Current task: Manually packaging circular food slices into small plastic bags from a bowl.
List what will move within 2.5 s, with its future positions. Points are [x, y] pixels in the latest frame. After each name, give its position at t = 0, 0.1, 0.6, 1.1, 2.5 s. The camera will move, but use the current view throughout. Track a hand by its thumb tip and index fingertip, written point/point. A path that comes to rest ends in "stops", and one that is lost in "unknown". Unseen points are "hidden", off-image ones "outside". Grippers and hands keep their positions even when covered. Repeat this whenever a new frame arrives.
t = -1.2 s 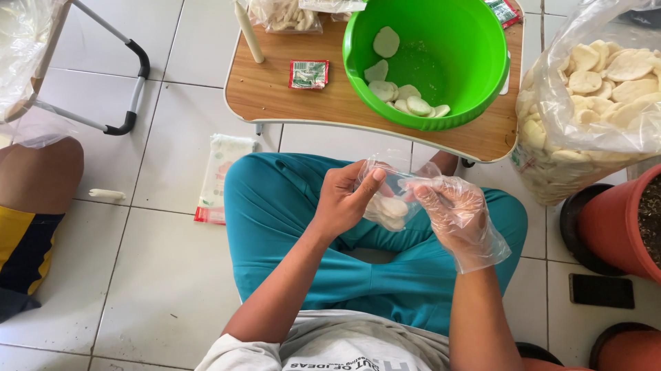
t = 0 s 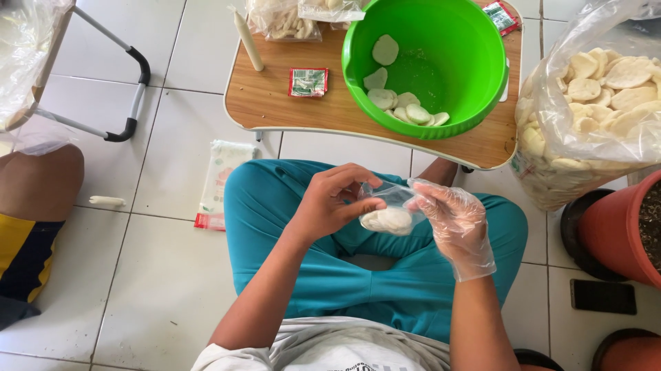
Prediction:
left hand: [384, 202]/[379, 186] [383, 208]/[373, 194] [381, 215]/[363, 209] [369, 199]/[374, 201] [371, 185]/[379, 179]

